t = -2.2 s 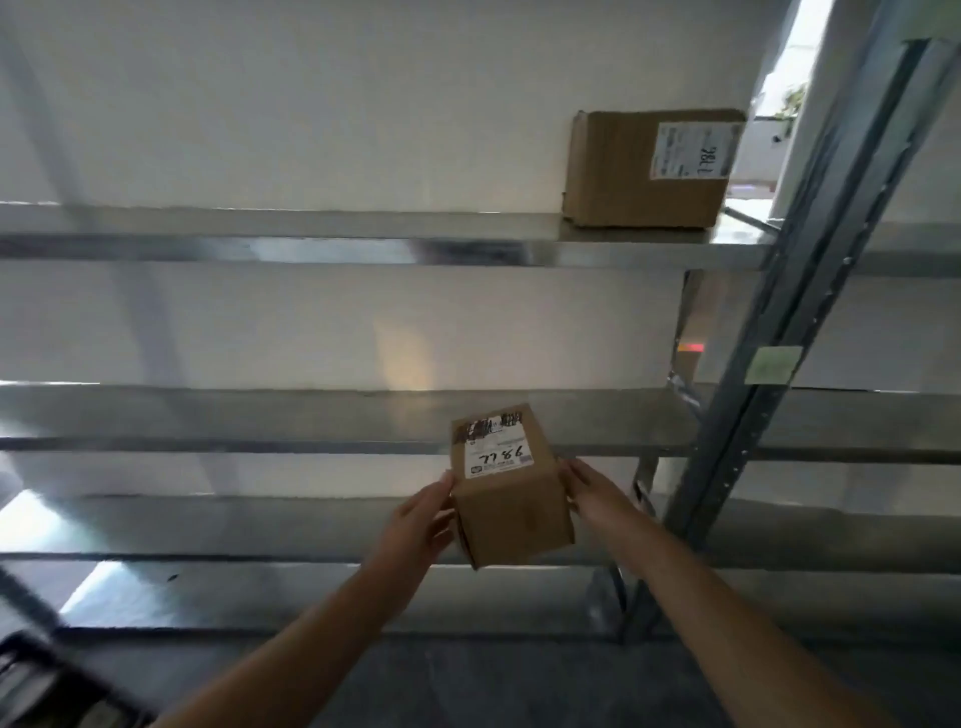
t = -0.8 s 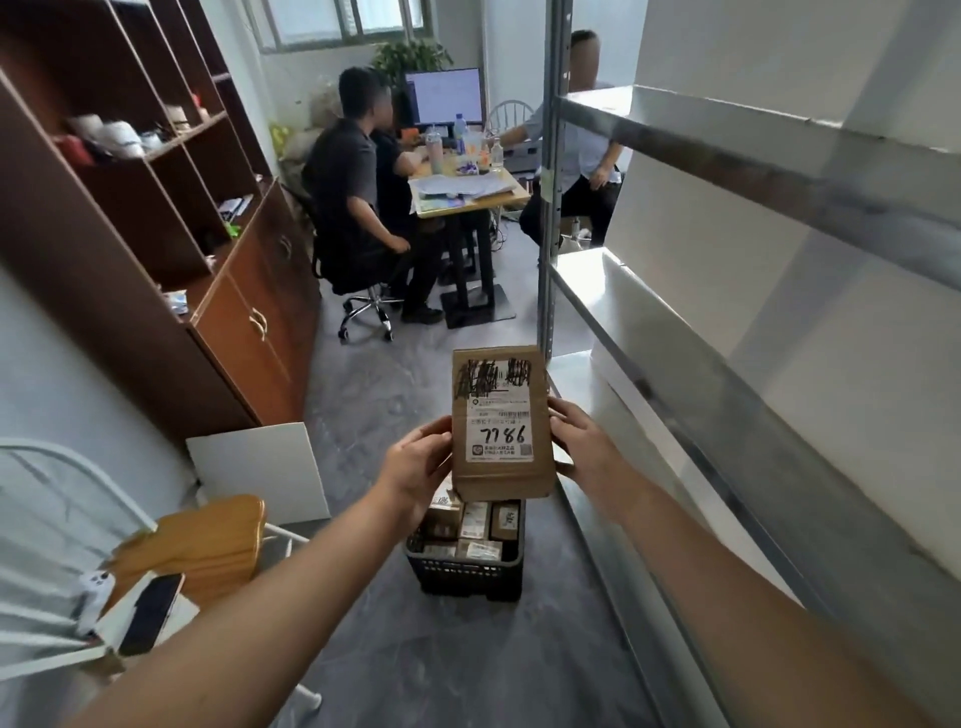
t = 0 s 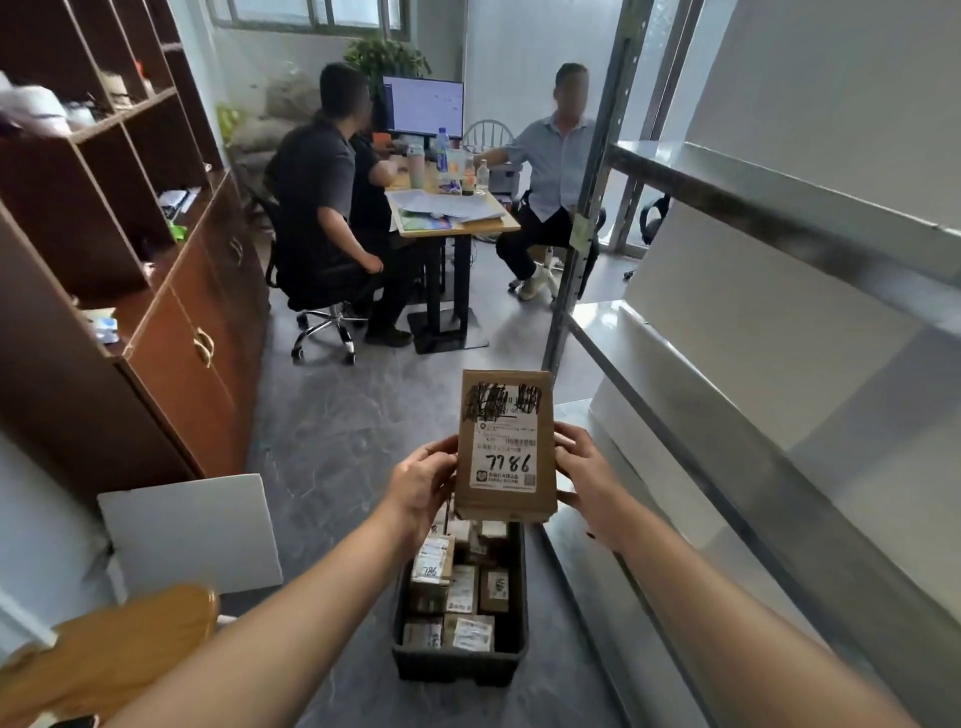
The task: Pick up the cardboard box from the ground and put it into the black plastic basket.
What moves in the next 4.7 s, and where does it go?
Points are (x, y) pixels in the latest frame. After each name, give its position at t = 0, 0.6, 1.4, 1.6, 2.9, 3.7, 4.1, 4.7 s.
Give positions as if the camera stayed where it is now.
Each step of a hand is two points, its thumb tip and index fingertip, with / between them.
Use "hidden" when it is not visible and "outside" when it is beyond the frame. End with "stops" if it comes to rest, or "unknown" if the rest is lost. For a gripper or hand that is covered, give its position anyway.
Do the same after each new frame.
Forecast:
cardboard box with scribbled label marked 7786: (506, 444) (472, 376) (525, 366) (513, 389) (474, 570) (472, 536) (488, 475) hidden
left hand: (452, 460)/(462, 444) (434, 409)/(442, 396) (484, 396)/(488, 386) (479, 416)/(482, 406) (468, 583)/(459, 569) (462, 520)/(461, 513) (485, 359)/(474, 338) (541, 146)/(538, 89)
right hand: (551, 443)/(542, 426) (513, 394)/(508, 380) (545, 390)/(537, 381) (538, 408)/(531, 400) (489, 577)/(487, 564) (486, 522)/(501, 511) (496, 357)/(513, 341) (555, 152)/(596, 109)

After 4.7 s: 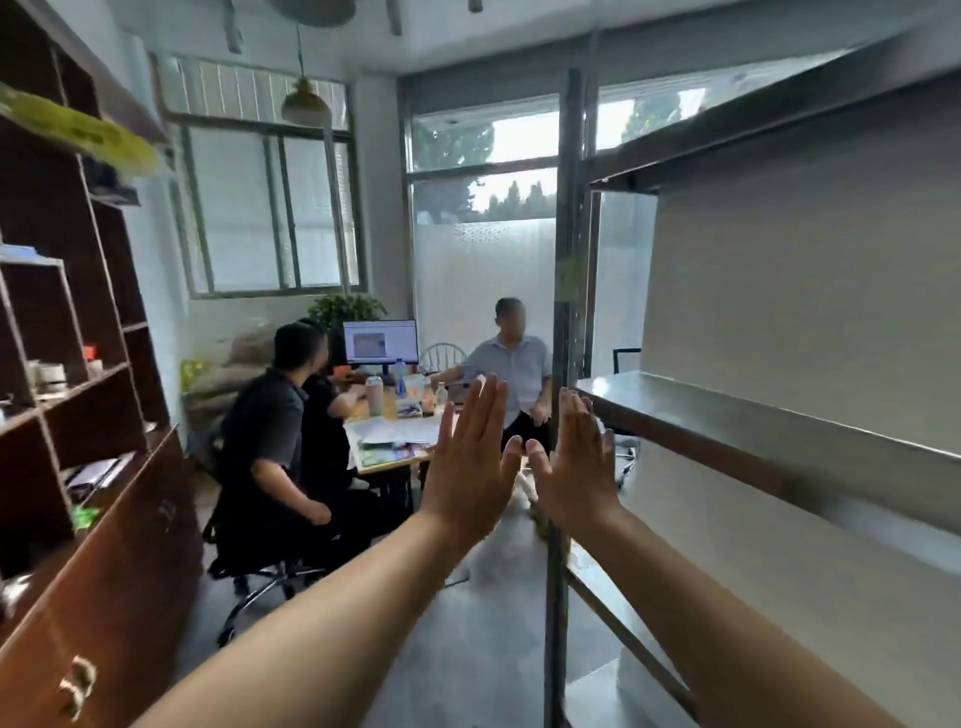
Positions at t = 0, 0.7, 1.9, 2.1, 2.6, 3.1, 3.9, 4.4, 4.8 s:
left hand: (515, 435)/(500, 378) (735, 543)/(724, 443) unknown
right hand: (530, 434)/(566, 385) (760, 521)/(851, 456) unknown

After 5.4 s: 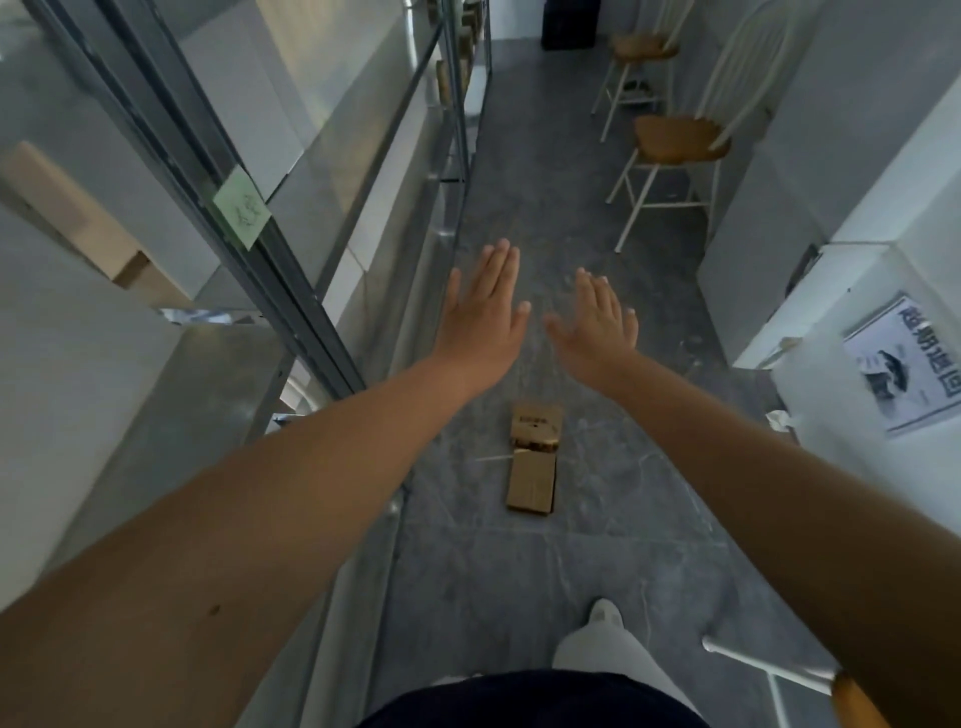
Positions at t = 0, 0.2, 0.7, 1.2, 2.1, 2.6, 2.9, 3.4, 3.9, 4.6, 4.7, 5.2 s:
cardboard box with torn label marked 50: (536, 425) (536, 425) (536, 425) (536, 425) (536, 425) (536, 425) (536, 425) (536, 423) (531, 399) (488, 240) (483, 239) (459, 274)
left hand: (523, 299)/(508, 245) (544, 295)/(528, 245) (585, 282)/(564, 240) (548, 270)/(530, 236) (495, 253)/(481, 230) (521, 308)/(505, 299) (520, 360)/(514, 367) (513, 420)/(513, 425) (503, 393)/(506, 401) (451, 237)/(465, 235) (449, 251)/(459, 247) (475, 313)/(462, 338)
right hand: (550, 314)/(586, 268) (576, 296)/(607, 253) (619, 285)/(638, 249) (592, 272)/(612, 244) (548, 256)/(569, 237) (572, 290)/(580, 283) (568, 352)/(575, 353) (558, 416)/(563, 423) (551, 388)/(551, 398) (515, 194)/(509, 222) (508, 180)/(494, 210) (471, 200)/(461, 230)

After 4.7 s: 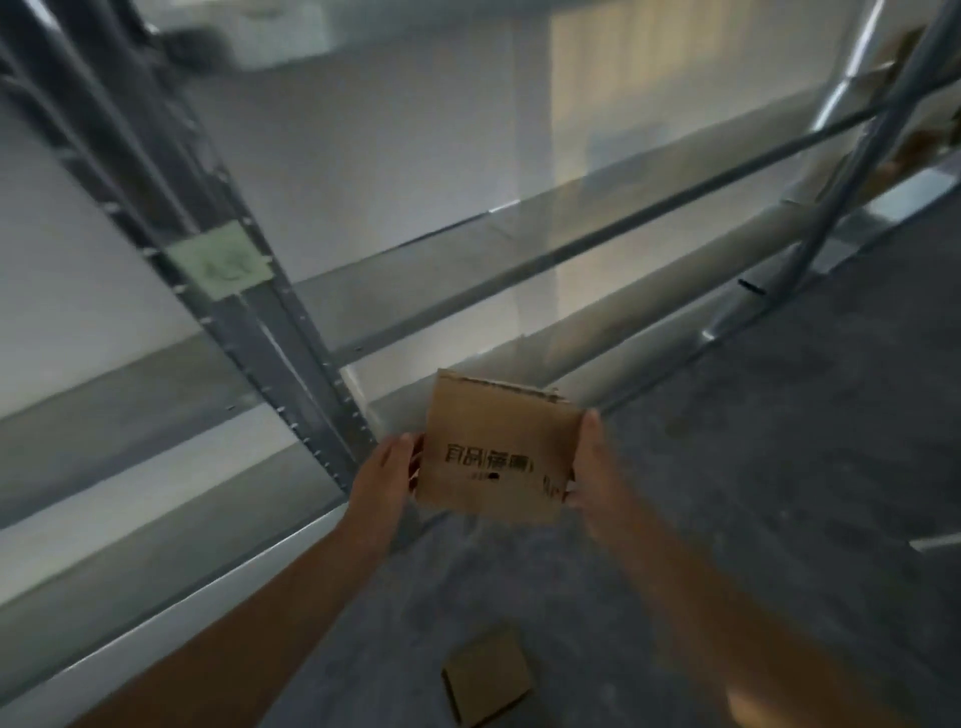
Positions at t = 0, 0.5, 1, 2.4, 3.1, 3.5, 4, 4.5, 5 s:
cardboard box with torn label marked 50: (499, 447) (80, 577) outside outside outside hidden hidden hidden hidden
left hand: (409, 438)/(430, 441) outside outside outside unknown
right hand: (591, 406)/(567, 418) (160, 493)/(214, 493) outside outside outside unknown

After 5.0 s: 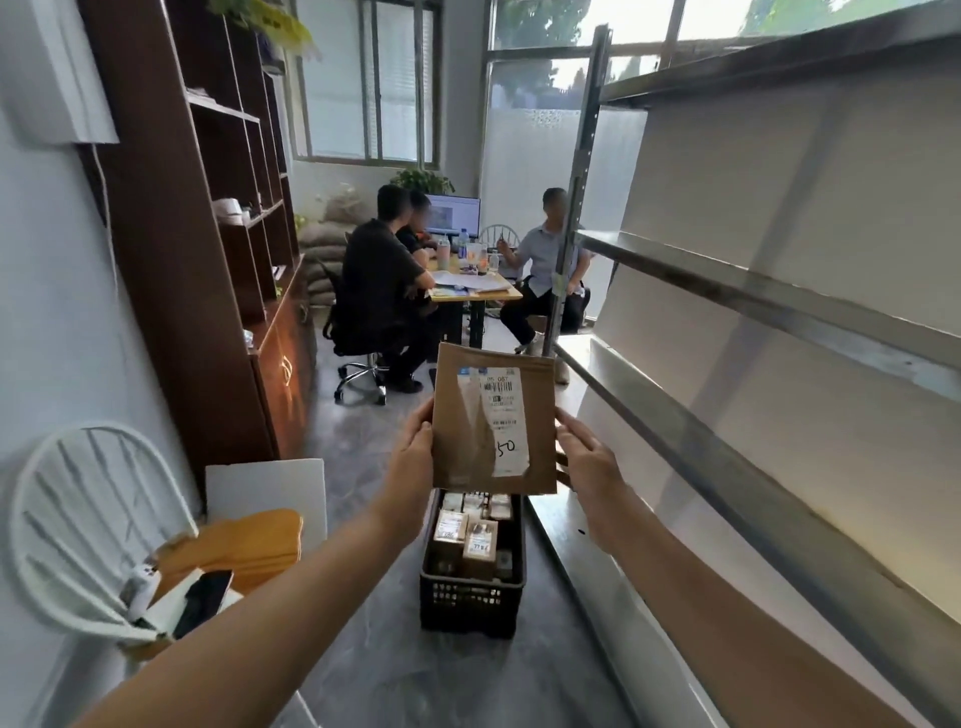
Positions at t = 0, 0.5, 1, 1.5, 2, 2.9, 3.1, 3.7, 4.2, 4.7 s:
cardboard box with torn label marked 50: (494, 420) (512, 401) (549, 397) (532, 379) (470, 372) (498, 366) (512, 373) (517, 366) (477, 344) (483, 347)
left hand: (431, 427)/(449, 402) (453, 405)/(472, 384) (501, 400)/(511, 385) (486, 382)/(493, 371) (426, 376)/(439, 365) (461, 377)/(468, 368) (477, 385)/(480, 378) (484, 377)/(488, 371) (445, 355)/(450, 349) (454, 359)/(460, 355)
right hand: (560, 432)/(544, 409) (569, 405)/(553, 389) (598, 398)/(582, 387) (578, 382)/(564, 372) (511, 369)/(502, 363) (533, 358)/(523, 351) (546, 365)/(536, 358) (549, 359)/(540, 355) (505, 333)/(498, 329) (511, 338)/(506, 335)

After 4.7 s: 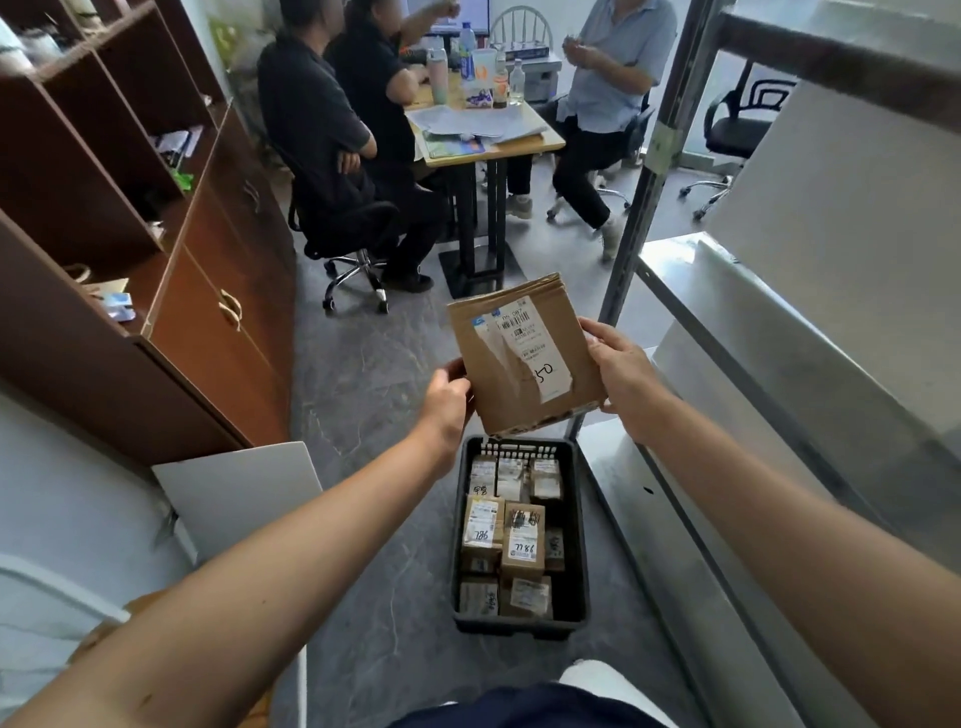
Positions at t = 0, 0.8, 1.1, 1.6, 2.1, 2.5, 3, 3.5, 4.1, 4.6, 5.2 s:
cardboard box with torn label marked 50: (526, 354) (579, 328) (572, 336) (517, 469) (508, 561) (497, 570) (498, 574) (496, 580) stops
left hand: (465, 386)/(476, 367) (546, 329)/(512, 313) (531, 353)/(511, 353) (483, 487)/(471, 482) (477, 560)/(475, 556) (469, 574)/(465, 564) (468, 582)/(463, 569) (470, 591)/(462, 580) (490, 609)/(478, 553) (485, 609)/(488, 550) (485, 601)/(491, 554)
right hand: (591, 336)/(575, 321) (615, 310)/(608, 303) (601, 309)/(619, 311) (540, 454)/(551, 443) (528, 541)/(531, 546) (510, 563)/(521, 557) (515, 575)/(526, 555) (513, 582)/(525, 557) (507, 612)/(523, 585) (507, 575)/(524, 572) (509, 580)/(525, 580)

